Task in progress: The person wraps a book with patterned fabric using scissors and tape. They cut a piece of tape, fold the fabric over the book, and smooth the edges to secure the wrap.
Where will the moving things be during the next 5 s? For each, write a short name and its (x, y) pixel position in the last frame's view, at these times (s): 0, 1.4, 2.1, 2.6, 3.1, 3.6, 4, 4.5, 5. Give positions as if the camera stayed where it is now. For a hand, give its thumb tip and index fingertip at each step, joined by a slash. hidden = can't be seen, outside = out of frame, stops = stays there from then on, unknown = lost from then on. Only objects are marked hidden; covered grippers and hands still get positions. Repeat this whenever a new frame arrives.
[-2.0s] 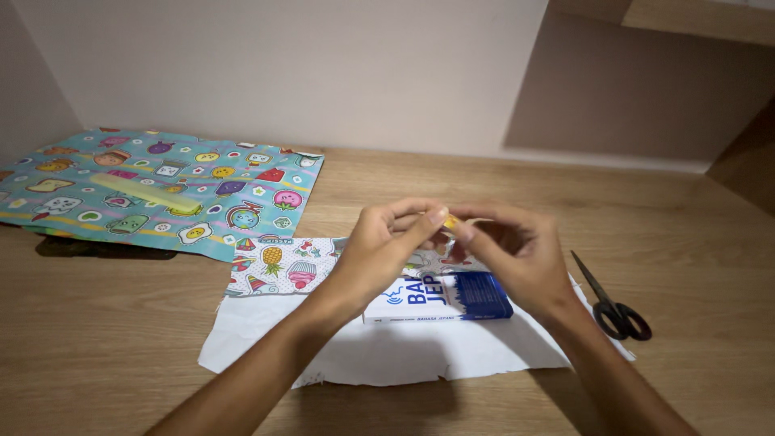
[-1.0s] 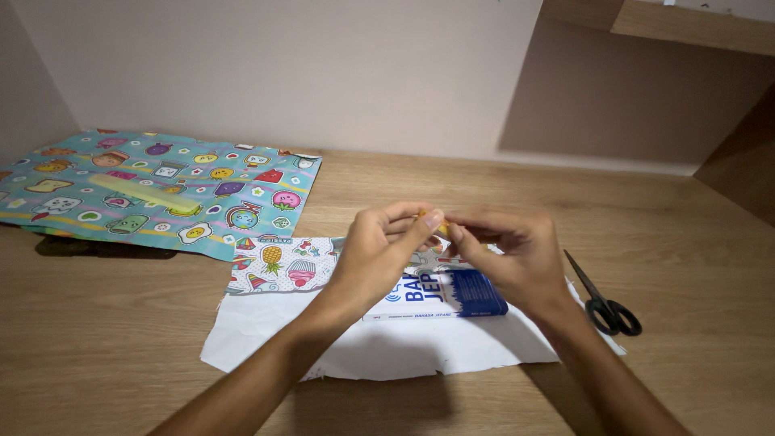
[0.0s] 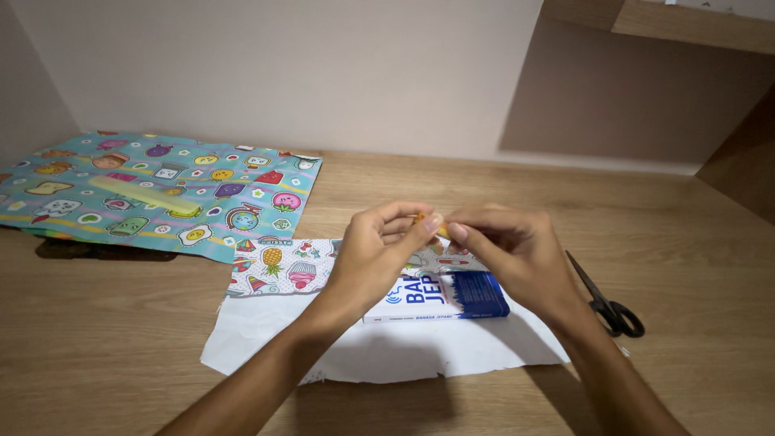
small yellow tape roll: (435, 228) (431, 238) (425, 246) (429, 253) (425, 248) (426, 243) (426, 239) (429, 243) (422, 244)
left hand: (435, 220)/(435, 212) (423, 225)/(431, 224) (422, 235)/(428, 236) (427, 242)/(432, 244) (422, 238)/(427, 237) (417, 232)/(427, 232) (411, 228)/(429, 236) (419, 236)/(434, 240) (416, 232)/(426, 230)
right hand: (456, 235)/(446, 222) (441, 243)/(428, 227) (438, 249)/(427, 236) (441, 255)/(432, 245) (437, 253)/(426, 240) (441, 246)/(428, 231) (442, 252)/(425, 226) (440, 247)/(427, 233) (435, 245)/(427, 233)

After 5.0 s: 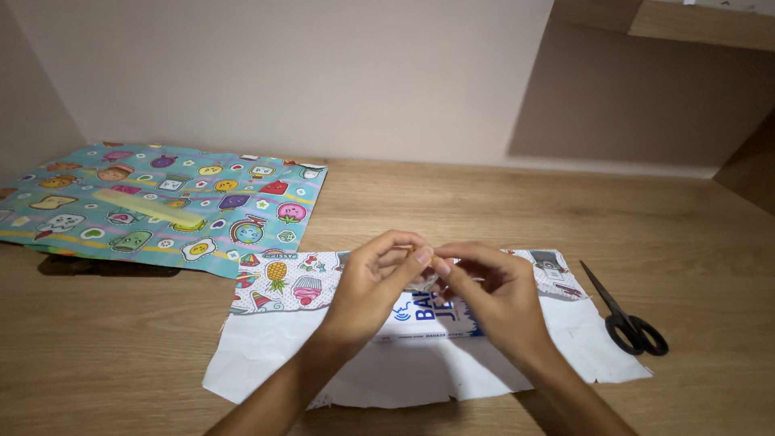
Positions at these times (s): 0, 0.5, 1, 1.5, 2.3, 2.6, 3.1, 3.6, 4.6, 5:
left hand: (422, 255)/(432, 252) (423, 257)/(431, 251) (425, 256)/(434, 250) (423, 257)/(435, 254) (419, 257)/(430, 254) (422, 257)/(433, 254) (415, 248)/(437, 261) (418, 253)/(443, 261) (425, 260)/(443, 268) (419, 256)/(440, 263)

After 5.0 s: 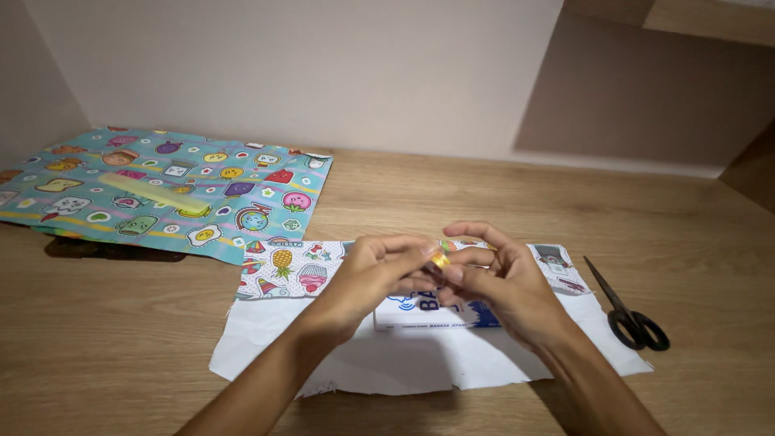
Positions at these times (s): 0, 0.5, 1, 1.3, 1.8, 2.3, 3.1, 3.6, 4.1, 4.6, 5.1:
left hand: (424, 246)/(444, 254) (427, 254)/(442, 264) (451, 276)/(440, 226) (452, 278)/(439, 223) (449, 275)/(458, 260) (428, 249)/(460, 268) (428, 245)/(456, 262) (438, 253)/(458, 259) (432, 251)/(453, 263) (437, 257)/(456, 258) (422, 237)/(448, 270)
right hand: (452, 268)/(445, 235) (443, 267)/(441, 247) (457, 251)/(440, 224) (464, 253)/(450, 235) (456, 272)/(443, 259) (462, 265)/(444, 253) (454, 262)/(441, 251) (453, 270)/(443, 251) (449, 268)/(436, 254) (458, 268)/(442, 253) (451, 272)/(440, 242)

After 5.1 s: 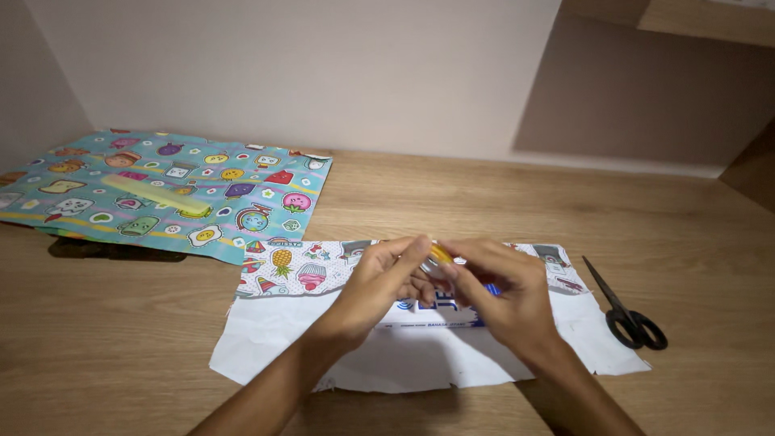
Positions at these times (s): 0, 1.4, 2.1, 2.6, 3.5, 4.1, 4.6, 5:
small yellow tape roll: (437, 257) (439, 253) (443, 258) (444, 263) (453, 252) (459, 253) (455, 245) (455, 243)
left hand: (422, 238)/(447, 270) (420, 233)/(443, 257) (418, 234)/(447, 258) (432, 245)/(459, 264) (435, 235)/(457, 236) (442, 235)/(461, 238) (435, 232)/(453, 234) (428, 227)/(453, 233)
right hand: (450, 273)/(440, 243) (451, 264)/(442, 252) (468, 275)/(450, 251) (455, 268)/(451, 262) (470, 266)/(456, 255) (473, 263)/(460, 246) (473, 251)/(455, 237) (471, 243)/(453, 230)

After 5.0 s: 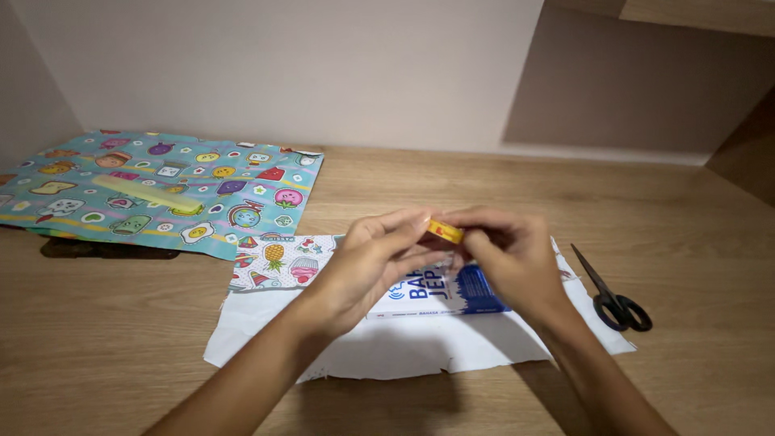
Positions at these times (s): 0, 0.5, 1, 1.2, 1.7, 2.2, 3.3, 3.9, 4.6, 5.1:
small yellow tape roll: (444, 233) (424, 226) (411, 224) (411, 226) (418, 238) (428, 246) (419, 233) (417, 232) (418, 230) (412, 236)
left hand: (417, 217)/(443, 223) (408, 213)/(431, 225) (400, 212)/(419, 206) (398, 218)/(412, 213) (409, 243)/(409, 240) (412, 245)/(417, 237) (407, 237)/(413, 231) (399, 221)/(414, 227) (400, 229)/(415, 219) (397, 234)/(416, 228)
right hand: (461, 232)/(442, 220) (438, 231)/(423, 217) (423, 232)/(415, 218) (425, 230)/(411, 218) (430, 243)/(412, 232) (441, 238)/(419, 230) (437, 250)/(421, 235) (434, 232)/(429, 218) (434, 233)/(435, 220) (423, 243)/(425, 240)

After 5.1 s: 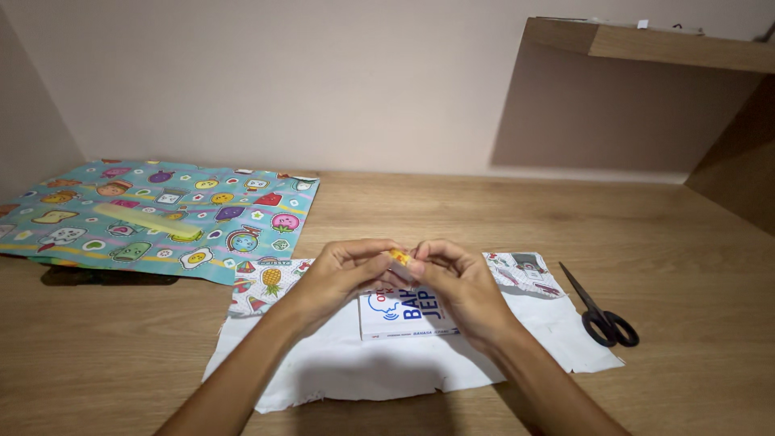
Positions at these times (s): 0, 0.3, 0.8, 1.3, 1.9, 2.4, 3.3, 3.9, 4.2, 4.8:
small yellow tape roll: (402, 260) (402, 258) (403, 240) (397, 242) (410, 241) (410, 236) (418, 238) (423, 234) (420, 255) (429, 261)
left hand: (387, 259)/(406, 252) (390, 249)/(403, 249) (387, 252)/(398, 239) (385, 235)/(400, 255) (402, 233)/(411, 231) (393, 221)/(409, 229) (404, 225)/(421, 233) (429, 265)/(424, 213) (418, 271)/(415, 221) (408, 274)/(413, 264)
right hand: (413, 267)/(414, 264) (415, 257)/(411, 255) (422, 247)/(410, 233) (409, 260)/(399, 246) (420, 243)/(406, 258) (425, 247)/(409, 251) (427, 250)/(418, 255) (434, 235)/(424, 243) (431, 252)/(418, 246) (441, 256)/(425, 258)

